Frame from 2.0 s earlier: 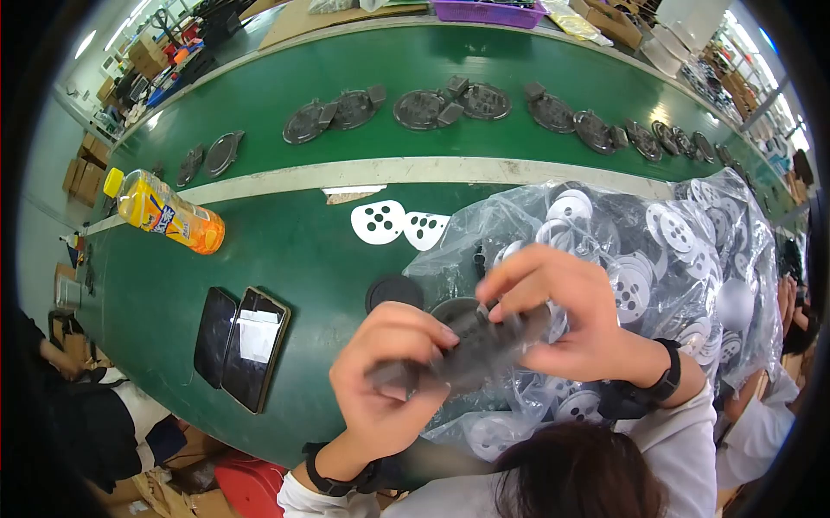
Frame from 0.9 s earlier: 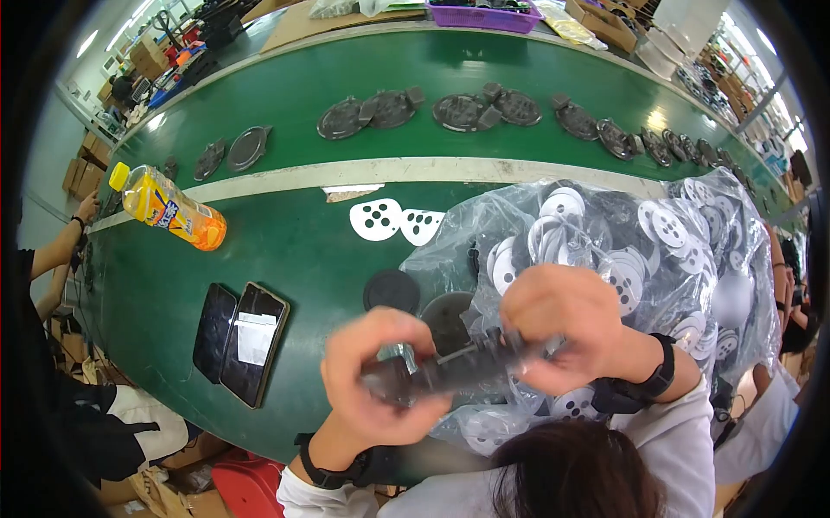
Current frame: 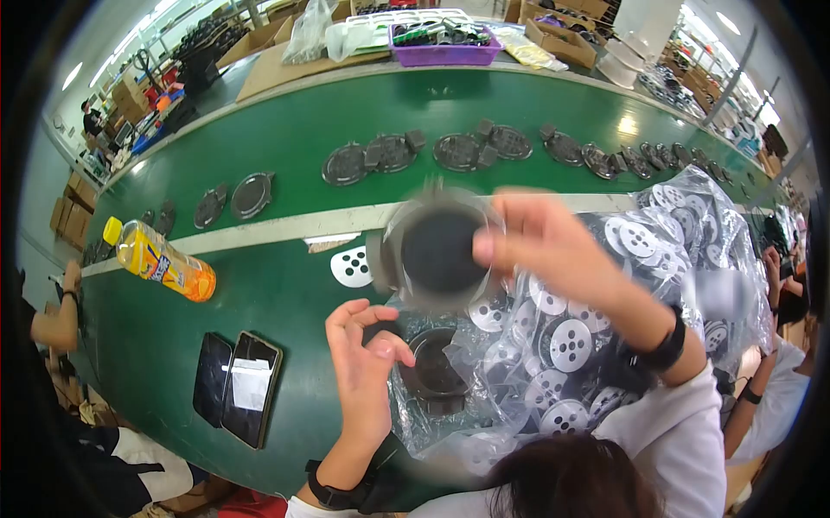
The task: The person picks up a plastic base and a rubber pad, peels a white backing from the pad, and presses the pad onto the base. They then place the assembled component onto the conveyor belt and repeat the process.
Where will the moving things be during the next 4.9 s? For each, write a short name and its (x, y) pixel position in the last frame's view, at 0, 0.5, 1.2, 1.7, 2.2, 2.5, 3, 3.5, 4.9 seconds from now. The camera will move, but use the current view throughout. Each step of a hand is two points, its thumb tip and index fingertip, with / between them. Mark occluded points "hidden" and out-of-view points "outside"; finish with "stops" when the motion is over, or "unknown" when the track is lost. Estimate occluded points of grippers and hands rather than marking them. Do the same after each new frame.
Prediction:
dark plastic base with rubber pad: (438, 250) (458, 113) (584, 126) stops
dark round plastic base: (459, 152) (459, 152) (503, 156) (445, 191) (359, 349) (382, 351) stops
dark round plastic base: (508, 142) (508, 142) (508, 142) (508, 142) (508, 142) (508, 142) (586, 177) (389, 329) (336, 344)
dark round plastic base: (346, 163) (346, 163) (346, 163) (346, 163) (346, 163) (346, 163) (346, 163) (346, 163) (481, 144)
left hand: (400, 344)/(371, 308) (465, 385)/(466, 361) (395, 335)/(394, 331) (363, 316)/(360, 307) (330, 322)/(304, 303) (358, 321)/(351, 315) (360, 317)/(359, 319) (357, 338)/(365, 330) (409, 368)/(418, 367)
right hand: (474, 240)/(487, 244) (477, 133)/(472, 109) (503, 175)/(523, 131) (449, 209)/(431, 176) (401, 345)/(351, 290) (529, 131)/(539, 92) (549, 178)/(544, 156) (441, 363)/(398, 315) (490, 169)/(487, 121)

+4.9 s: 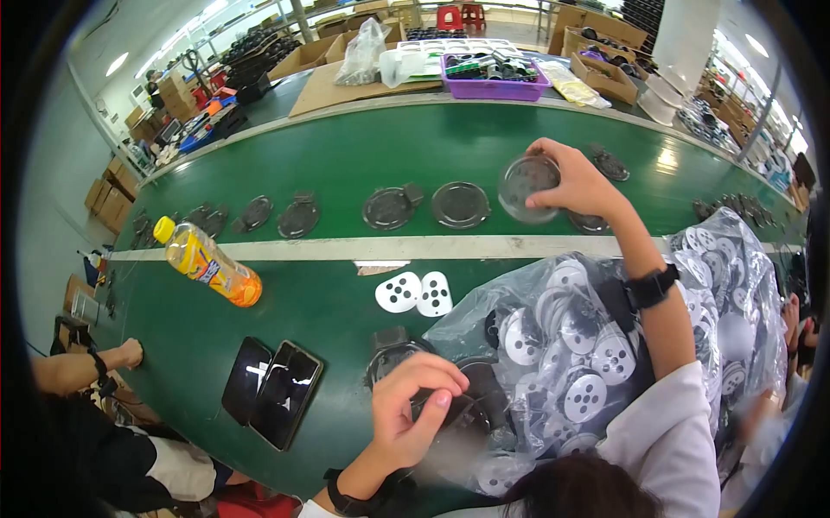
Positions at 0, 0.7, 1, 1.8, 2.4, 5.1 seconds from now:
dark round plastic base: (529, 188) (381, 373) stops
dark round plastic base: (460, 205) (460, 205) (470, 198) (340, 312) hidden hidden
dark round plastic base: (389, 207) (389, 207) (389, 207) (403, 234) (393, 423) (393, 423)
left hand: (450, 391)/(457, 390) (445, 381)/(450, 375) (465, 388)/(463, 381) (406, 373)/(405, 379) (406, 423)/(385, 364) unknown
right hand: (536, 211)/(536, 164) (483, 208)/(489, 166) (465, 208)/(480, 182) (434, 208)/(438, 224) (487, 417)/(484, 389) unknown

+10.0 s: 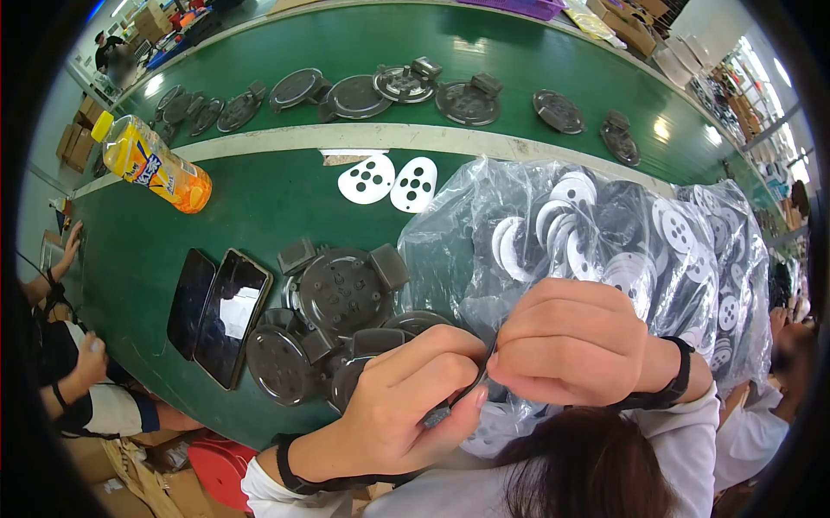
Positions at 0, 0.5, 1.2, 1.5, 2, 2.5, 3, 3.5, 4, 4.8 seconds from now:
black round rubber pad: (475, 381) (490, 390) (484, 377) (471, 373) (471, 344) (452, 332) (464, 352) (459, 351) (451, 341) (455, 347)
white backing with holes: hidden hidden (494, 377) (472, 363) (473, 344) (455, 329) (466, 350) (461, 348) (453, 340) (457, 346)
left hand: (477, 390)/(476, 379) (493, 401)/(490, 391) (491, 421)/(484, 391) (477, 412)/(470, 382) (462, 401)/(458, 389) (467, 384)/(465, 380) (477, 409)/(484, 398) (483, 408)/(479, 390) (483, 396)/(480, 379) (486, 403)/(478, 389)
right hand: (504, 370)/(510, 350) (518, 373)/(516, 352) (511, 393)/(512, 379) (495, 413)/(497, 374) (485, 395)/(484, 374) (490, 384)/(500, 370) (495, 395)/(504, 388) (497, 395)/(500, 380) (498, 384)/(505, 375) (497, 391)/(502, 379)

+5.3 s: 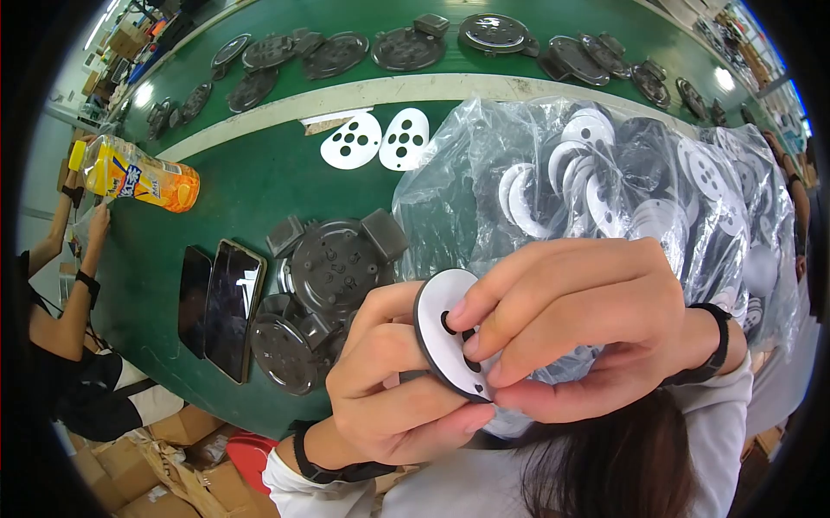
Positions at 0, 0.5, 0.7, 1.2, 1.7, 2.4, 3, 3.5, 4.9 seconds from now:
black round rubber pad: (453, 334) (455, 333) (454, 324) (455, 316) (458, 328) (485, 329) (501, 314) (491, 330) (485, 353)
white backing with holes: (455, 333) (457, 331) (456, 323) (458, 315) (460, 326) (485, 334) (502, 317) (494, 335) (480, 354)
left hand: (498, 405)/(478, 384) (492, 395)/(471, 379) (489, 390)/(470, 376) (498, 372)/(488, 361) (472, 383)/(466, 370) (473, 368)/(460, 321) (440, 359)/(462, 334) (449, 372)/(463, 350) (487, 394)/(476, 368)
right hand: (503, 383)/(506, 372) (496, 393)/(503, 371) (493, 382)/(495, 369) (498, 358)/(514, 350) (494, 376)/(506, 357) (526, 329)/(520, 284) (535, 307)/(533, 260) (519, 321)/(519, 287) (506, 386)/(505, 370)

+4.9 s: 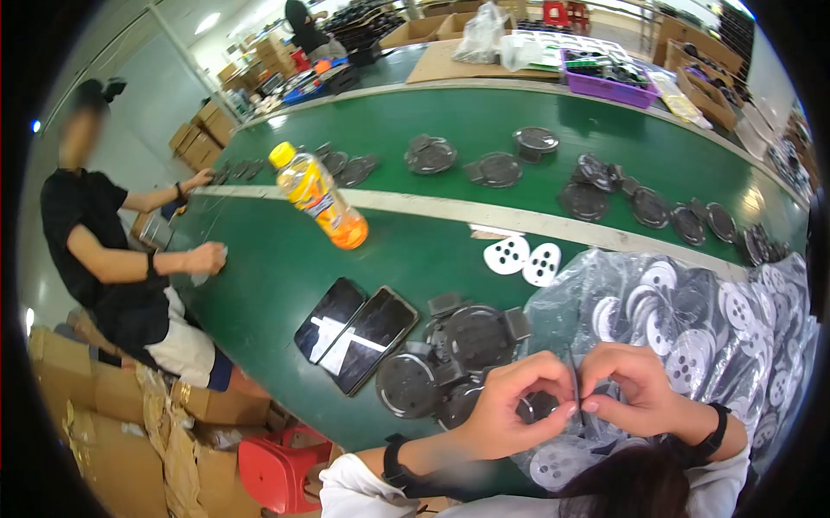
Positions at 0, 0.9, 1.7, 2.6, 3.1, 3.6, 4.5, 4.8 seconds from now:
black round rubber pad: (577, 386) (574, 382) (579, 379) (573, 379) (574, 379) (596, 337) (623, 273) (622, 293)
white backing with holes: (575, 386) (569, 384) (574, 381) (567, 391) (569, 380) (544, 352) (483, 255) (483, 255)
left hand: (569, 415)/(572, 391) (561, 419)/(569, 407) (563, 418)/(574, 400) (572, 416)/(560, 395) (567, 410)/(569, 397) (527, 369)/(528, 361) (457, 265)/(441, 263) (484, 378)/(485, 333)
right hand: (583, 406)/(586, 394) (581, 417)/(583, 405) (583, 408)/(586, 396) (582, 418)/(583, 405) (579, 410)/(589, 397) (619, 336)/(621, 330) (650, 280)/(643, 280) (644, 307)/(606, 270)

